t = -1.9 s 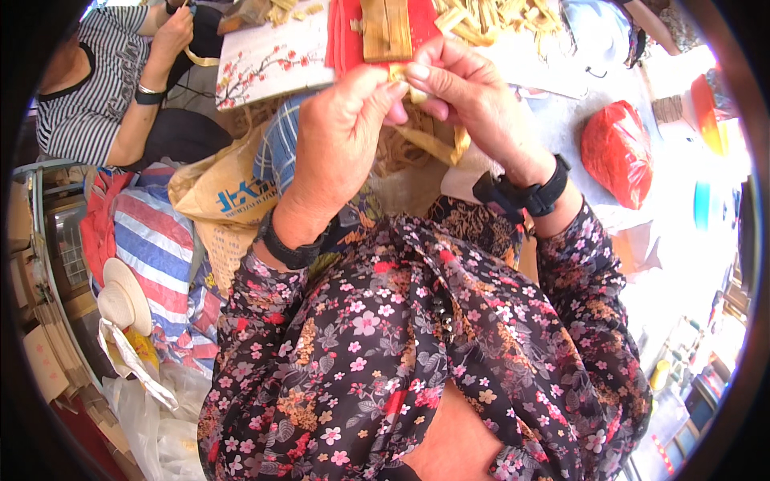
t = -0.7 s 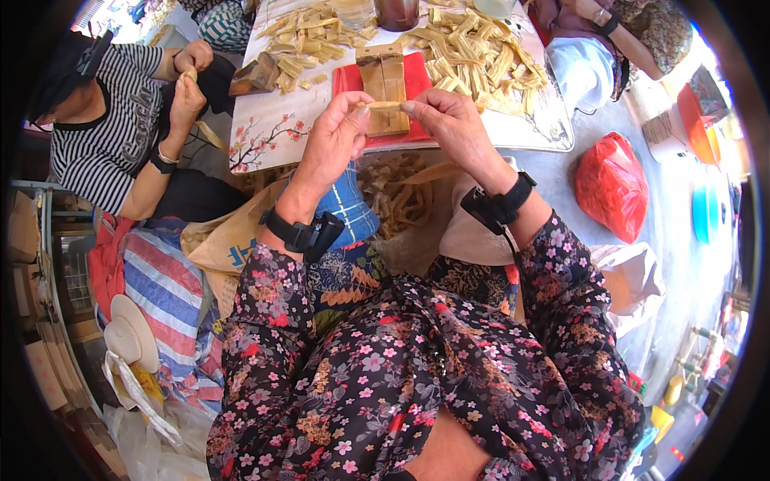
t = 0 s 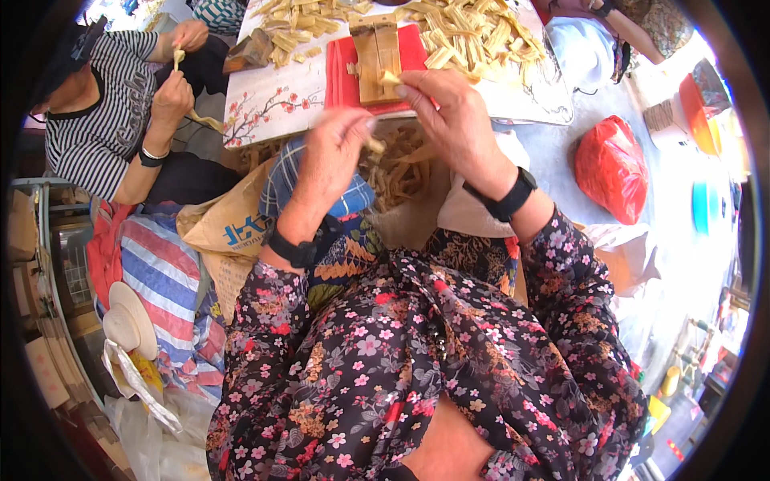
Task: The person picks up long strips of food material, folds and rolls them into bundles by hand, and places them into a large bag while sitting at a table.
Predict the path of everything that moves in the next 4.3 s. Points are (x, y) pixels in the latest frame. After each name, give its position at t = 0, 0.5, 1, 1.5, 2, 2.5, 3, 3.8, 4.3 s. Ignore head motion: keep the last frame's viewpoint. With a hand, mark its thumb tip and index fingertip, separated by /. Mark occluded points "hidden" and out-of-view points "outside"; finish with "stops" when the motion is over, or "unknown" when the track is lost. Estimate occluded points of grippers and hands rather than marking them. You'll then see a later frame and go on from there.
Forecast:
long yellow tofu skin strip: (391, 79) (383, 140) (400, 155) (388, 165) (413, 128) (382, 127) (382, 62) (376, 162) (371, 148)
left hand: (367, 119)/(368, 117) (388, 149)/(401, 148) (376, 140)/(388, 110) (374, 148)/(377, 139) (367, 140)/(369, 132) (362, 128)/(370, 109) (359, 66)/(365, 63) (374, 145)/(391, 145) (353, 144)/(359, 125)
right hand: (407, 95)/(408, 84) (384, 126)/(384, 134) (413, 128)/(402, 140) (406, 171)/(390, 163) (448, 84)/(431, 105) (389, 135)/(394, 149) (400, 62)/(410, 77) (373, 192)/(363, 180) (379, 130)/(372, 146)

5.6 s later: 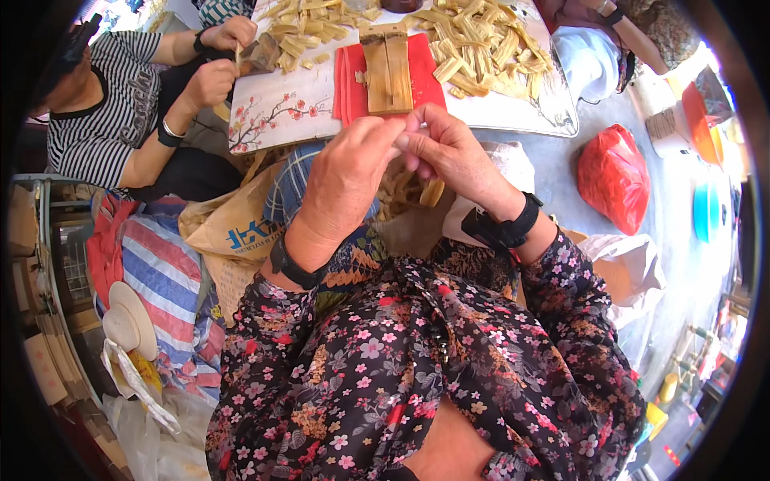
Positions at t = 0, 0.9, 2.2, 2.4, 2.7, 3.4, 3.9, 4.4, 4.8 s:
long yellow tofu skin strip: (423, 183) (385, 68) (378, 165) (376, 177) (399, 156) (383, 166) (405, 161) (441, 209) (381, 107)
left hand: (392, 155)/(402, 120) (372, 75)/(369, 73) (380, 163)/(405, 167) (382, 158)/(401, 156) (393, 178)/(402, 174) (371, 163)/(384, 154) (368, 151)/(371, 145) (380, 166)/(392, 137) (366, 107)/(366, 100)
right hand: (402, 136)/(405, 144) (404, 66)/(412, 80) (399, 170)/(394, 161) (395, 178)/(391, 178) (404, 142)/(407, 144) (402, 176)/(392, 178) (430, 128)/(421, 147) (400, 150)/(402, 161) (399, 108)/(401, 120)

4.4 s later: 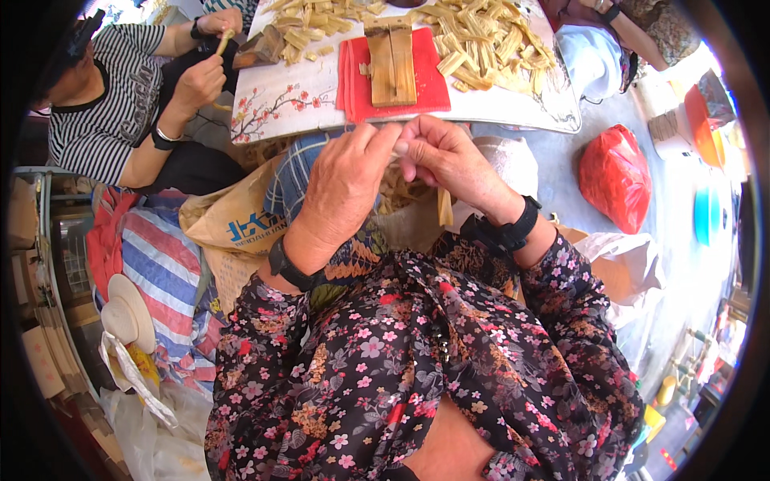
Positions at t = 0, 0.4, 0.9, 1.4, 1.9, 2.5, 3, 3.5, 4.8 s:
long yellow tofu skin strip: (443, 202) (384, 99) (397, 73) (375, 162) (380, 164) (371, 167) (381, 188) (387, 170) (381, 176)
left hand: (382, 158)/(394, 129) (369, 99)/(369, 92) (371, 69)/(371, 68) (372, 150)/(400, 155) (385, 174)/(394, 166) (368, 166)/(374, 149) (376, 175)/(372, 163) (385, 188)/(377, 167) (356, 168)/(359, 165)
right hand: (402, 142)/(404, 153) (402, 100)/(403, 112) (412, 63)/(422, 73) (384, 184)/(381, 167) (385, 164)/(388, 158) (380, 180)/(381, 167) (388, 205)/(379, 194) (396, 188)/(387, 170) (395, 190)/(395, 195)

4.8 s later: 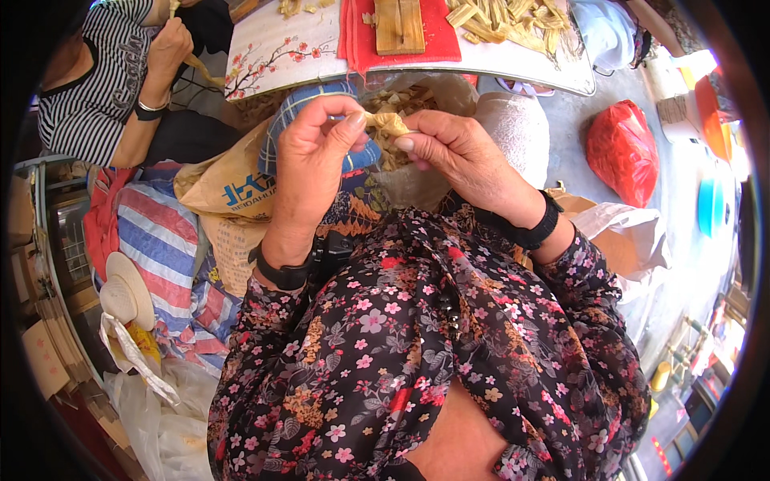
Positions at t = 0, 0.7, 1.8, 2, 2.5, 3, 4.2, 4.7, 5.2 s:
long yellow tofu skin strip: (387, 125) (389, 103) (373, 19) (378, 37) (393, 156) hidden hidden hidden hidden
long yellow tofu skin strip: hidden hidden hidden hidden hidden (421, 111) (471, 67) (471, 281) (406, 117)
left hand: (359, 116)/(363, 113) (393, 110)/(409, 96) (378, 22)/(369, 22) (373, 34)/(378, 30) (392, 146)/(403, 165) (399, 123)/(399, 125) (389, 123)/(415, 149) (389, 119)/(404, 123) (292, 75)/(321, 66)
right hand: (403, 140)/(402, 147) (421, 108)/(425, 151) (430, 140)/(427, 164) (437, 122)/(427, 142) (396, 182)/(406, 204) (427, 134)/(429, 134) (527, 78)/(487, 65) (525, 325)/(506, 295) (463, 109)/(447, 97)

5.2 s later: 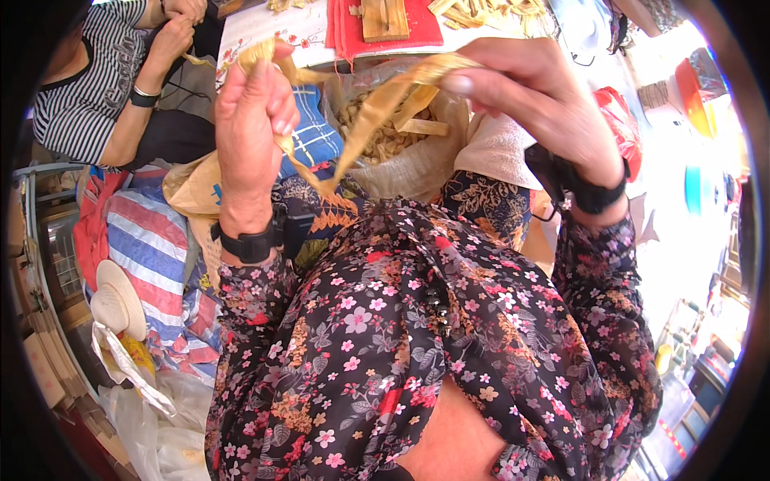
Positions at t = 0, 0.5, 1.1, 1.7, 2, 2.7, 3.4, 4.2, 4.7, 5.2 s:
long yellow tofu skin strip: (385, 99) (414, 117) (340, 133) (379, 90) (386, 88) (386, 82) (376, 82) (393, 65) (358, 87) (386, 11)
left hand: (264, 63)/(294, 52) (416, 177)/(418, 160) (325, 93)/(343, 80) (363, 80)/(394, 90) (375, 77)/(400, 72) (377, 57)/(381, 46) (359, 66)/(368, 52) (367, 75)/(367, 46) (344, 71)/(345, 62) (364, 16)/(364, 12)
right hand: (447, 85)/(429, 75) (396, 68)/(378, 92) (392, 141)/(390, 120) (390, 92)/(377, 74) (391, 79)/(380, 84) (394, 64)/(384, 89) (398, 84)/(380, 93) (426, 50)/(425, 63) (373, 99)/(384, 104) (408, 10)/(418, 26)

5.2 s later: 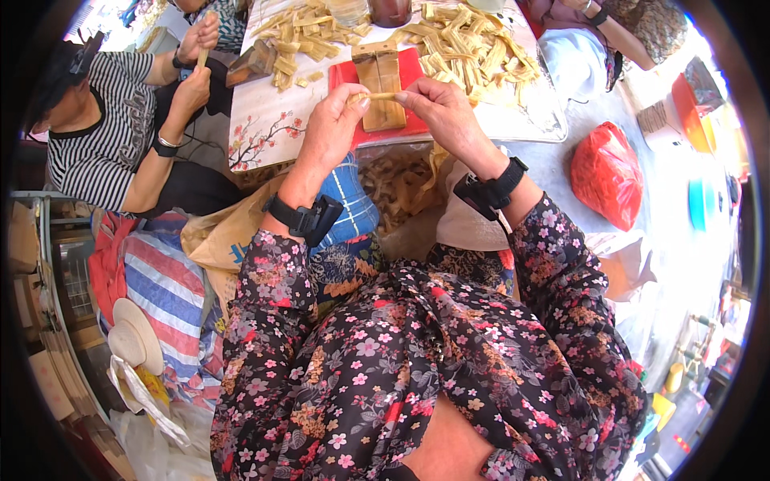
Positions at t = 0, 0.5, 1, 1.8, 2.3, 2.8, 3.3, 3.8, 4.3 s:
long yellow tofu skin strip: (383, 96) (405, 95) (372, 153) (383, 139) (386, 131) (426, 193) (371, 137) (379, 87) (374, 130)
left hand: (365, 102)/(364, 96) (352, 113)/(346, 108) (372, 141)/(386, 142) (376, 142)/(384, 132) (374, 140)/(377, 129) (378, 160)/(385, 134) (359, 128)/(358, 124) (358, 90)/(360, 91) (373, 148)/(394, 164)
right hand: (400, 96)/(409, 108) (412, 95)/(421, 103) (378, 159)/(369, 157) (395, 151)/(397, 141) (411, 122)/(409, 131) (391, 152)/(398, 153) (380, 145)/(382, 153) (396, 86)/(403, 98) (386, 143)/(387, 134)

